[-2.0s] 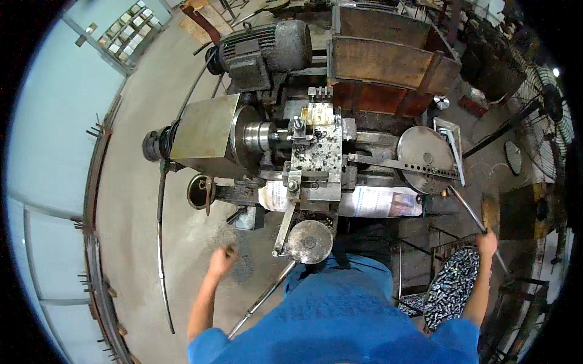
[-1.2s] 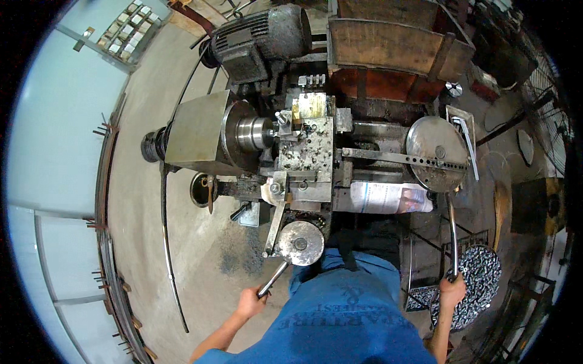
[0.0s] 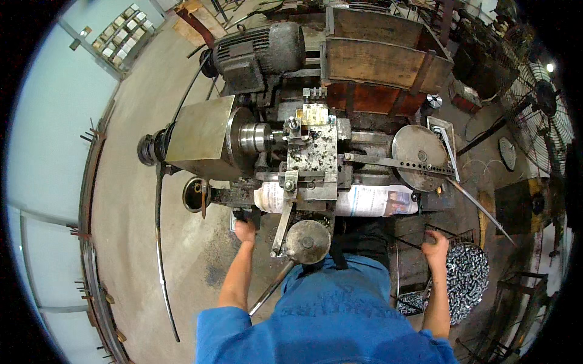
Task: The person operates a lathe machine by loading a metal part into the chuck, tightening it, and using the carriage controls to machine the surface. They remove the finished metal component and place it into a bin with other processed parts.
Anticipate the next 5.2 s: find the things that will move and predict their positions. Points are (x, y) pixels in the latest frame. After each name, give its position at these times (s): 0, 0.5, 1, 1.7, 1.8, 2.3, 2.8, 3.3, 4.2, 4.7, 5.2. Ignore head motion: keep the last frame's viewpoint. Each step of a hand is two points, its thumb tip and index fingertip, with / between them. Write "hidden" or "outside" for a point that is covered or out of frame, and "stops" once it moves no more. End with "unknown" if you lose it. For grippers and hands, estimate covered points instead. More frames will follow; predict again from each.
long bent chuck clamping lever: (158, 227) (158, 227) (179, 221) (175, 233) (175, 233) (175, 233) (175, 233) (175, 233) (168, 220) (172, 203) (177, 222)
small cylindrical metal part: (278, 137) (278, 137) (280, 132) (306, 198) (312, 203) (319, 203) (323, 199) (342, 161) hidden hidden hidden
left hand: (246, 215)/(242, 220) (214, 213)/(208, 211) (189, 255)/(190, 264) (300, 196)/(293, 174) (303, 199)/(305, 179) (311, 198)/(322, 187) (312, 191)/(323, 183) (288, 198)/(292, 187) (168, 239)/(173, 238) (173, 224)/(177, 223) (175, 235)/(181, 236)
right hand: (426, 244)/(429, 232) (318, 156)/(306, 136) (290, 151)/(288, 147) (321, 231)/(310, 212) (327, 237)/(311, 217) (335, 236)/(318, 217) (337, 229)/(321, 211) (357, 194)/(343, 172) (482, 208)/(485, 193) (461, 257)/(464, 257) (486, 247)/(480, 240)

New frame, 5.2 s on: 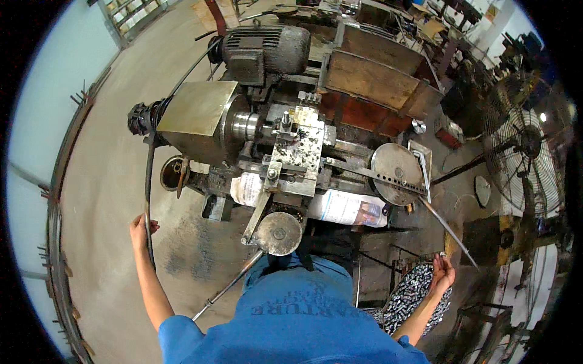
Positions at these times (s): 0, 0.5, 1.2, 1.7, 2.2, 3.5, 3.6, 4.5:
steel carriage feed lever on large disc: (451, 230) (451, 230) (451, 230) (451, 230) (451, 230) (411, 252) (410, 252) (454, 230)
long bent chuck clamping lever: (148, 200) (151, 203) (150, 200) (127, 199) (131, 203) stops
small cylindrical metal part: (442, 256) (289, 128) (267, 122) (276, 124) (267, 130) stops
left hand: (143, 213)/(149, 215) (145, 227)/(147, 227) (146, 235)/(150, 233) (117, 232)/(117, 230) (207, 218)/(201, 213) (229, 292)/(231, 289) (229, 291)/(231, 289) (209, 208)/(202, 205)
right hand: (451, 265)/(445, 258) (308, 150)/(285, 137) (262, 126)/(267, 123) (244, 115)/(257, 115) (386, 164)/(382, 155) (405, 286)/(411, 286) (405, 287)/(410, 286) (413, 248)/(427, 233)

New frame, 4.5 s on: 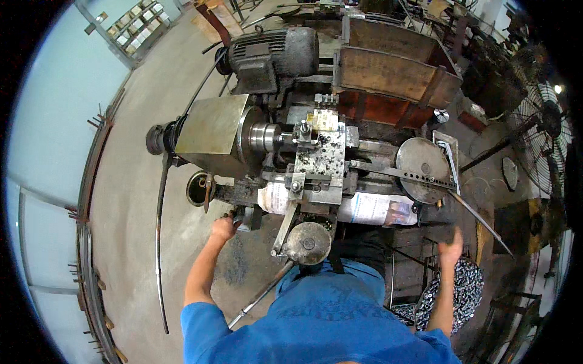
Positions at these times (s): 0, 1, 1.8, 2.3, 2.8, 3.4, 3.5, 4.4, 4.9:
long bent chuck clamping lever: (159, 223) (159, 223) (177, 217) (173, 216) (173, 233) stops
small cylindrical metal part: (287, 138) (286, 137) (289, 135) (285, 134) (299, 195) (316, 200) (316, 200) (312, 205) (318, 207)
left hand: (238, 220)/(230, 217) (237, 220)/(230, 214) (191, 245)/(183, 252) (191, 238)/(178, 235) (289, 202)/(283, 179) (303, 201)/(310, 190) (304, 201)/(310, 190) (299, 201)/(306, 192) (307, 199)/(314, 192)
right hand: (444, 243)/(457, 227) (295, 156)/(294, 144) (296, 158)/(296, 151) (290, 150)/(291, 144) (313, 228)/(303, 212) (331, 232)/(313, 217) (332, 232)/(313, 217) (329, 236)/(311, 219) (327, 239)/(311, 222)

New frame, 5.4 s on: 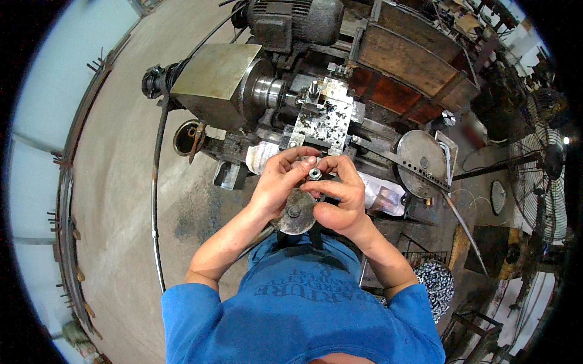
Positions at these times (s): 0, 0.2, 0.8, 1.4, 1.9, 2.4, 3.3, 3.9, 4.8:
long bent chuck clamping lever: (155, 177) (155, 177) (155, 177) (155, 177) (155, 177) (155, 177) (155, 177) (155, 177) (131, 170)
small cylindrical metal part: hidden hidden hidden hidden hidden hidden (336, 175) (294, 99) (288, 89)
left hand: (313, 161)/(319, 155) (311, 160)/(316, 154) (146, 166)/(138, 152) unknown
right hand: (320, 206)/(309, 185) (323, 204)/(313, 182) (420, 60)/(427, 43) (428, 270)/(433, 268) (431, 265)/(434, 266) (431, 266)/(435, 266) (339, 211)/(335, 186) (301, 118)/(304, 111) (284, 97)/(291, 92)

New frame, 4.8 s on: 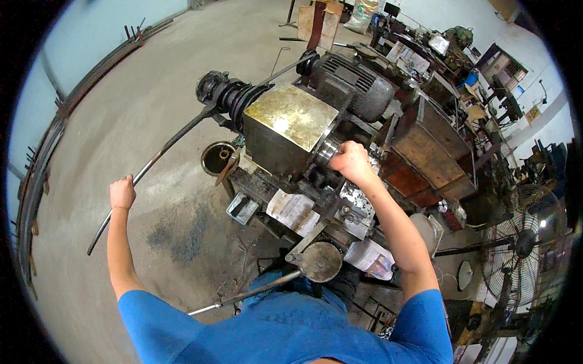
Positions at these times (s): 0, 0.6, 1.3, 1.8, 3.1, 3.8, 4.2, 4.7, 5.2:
steel carriage feed lever on large disc: (448, 303) (448, 303) (401, 312) (396, 311) (443, 299) stops
long bent chuck clamping lever: (150, 162) (168, 165) (168, 165) (168, 165) (168, 165) (170, 168) (188, 175) (191, 183) (191, 183)
lathe carriage with tool post: (357, 202) (357, 202) (353, 193) (364, 194) (371, 194) stops
small cylindrical metal part: (339, 155) (341, 166) (341, 166) (341, 166) (341, 166) (335, 158) (338, 159) (356, 216) (370, 234)
left hand: (130, 188)/(130, 184) (230, 210)/(228, 202) (241, 295)/(239, 288) (236, 291)/(241, 288) (235, 210)/(228, 204) (153, 194)/(152, 204) (182, 214)/(171, 218) (351, 218)/(350, 198) (362, 230)/(369, 222)
right hand: (339, 162)/(342, 159) (428, 250)/(430, 242) (391, 332)/(403, 328) (383, 333)/(391, 331) (403, 286)/(409, 276) (336, 178)/(337, 171) (338, 177)/(340, 172) (355, 245)/(356, 225) (366, 266)/(365, 243)

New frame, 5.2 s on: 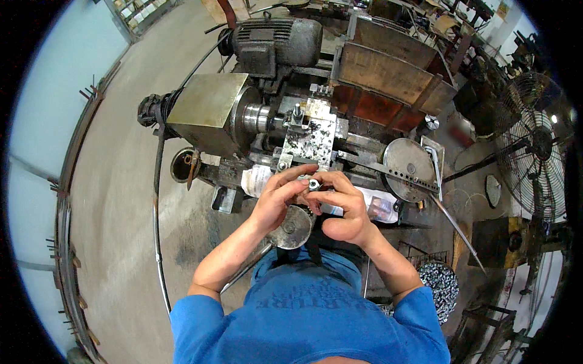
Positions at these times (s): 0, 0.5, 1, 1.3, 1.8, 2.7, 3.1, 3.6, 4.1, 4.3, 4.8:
small cylindrical metal part: (313, 185) (319, 185) (318, 188) (320, 190) (321, 191) (319, 189) (316, 186) (317, 185) (412, 57) hidden hidden
left hand: (303, 183)/(317, 171) (309, 182)/(323, 173) (309, 183)/(322, 176) (313, 183)/(325, 178) (317, 182)/(326, 175) (311, 180)/(320, 172) (308, 183)/(318, 175) (308, 185)/(317, 178) (209, 175)/(205, 159) (162, 175)/(154, 164) (158, 189)/(156, 191)
right hand: (325, 222)/(312, 197) (329, 218)/(315, 199) (326, 218)/(312, 203) (326, 218)/(313, 203) (323, 222)/(315, 200) (326, 217)/(314, 199) (328, 213)/(315, 199) (329, 210)/(316, 195) (404, 69)/(406, 62) (387, 84)/(392, 65) (433, 271)/(440, 269)

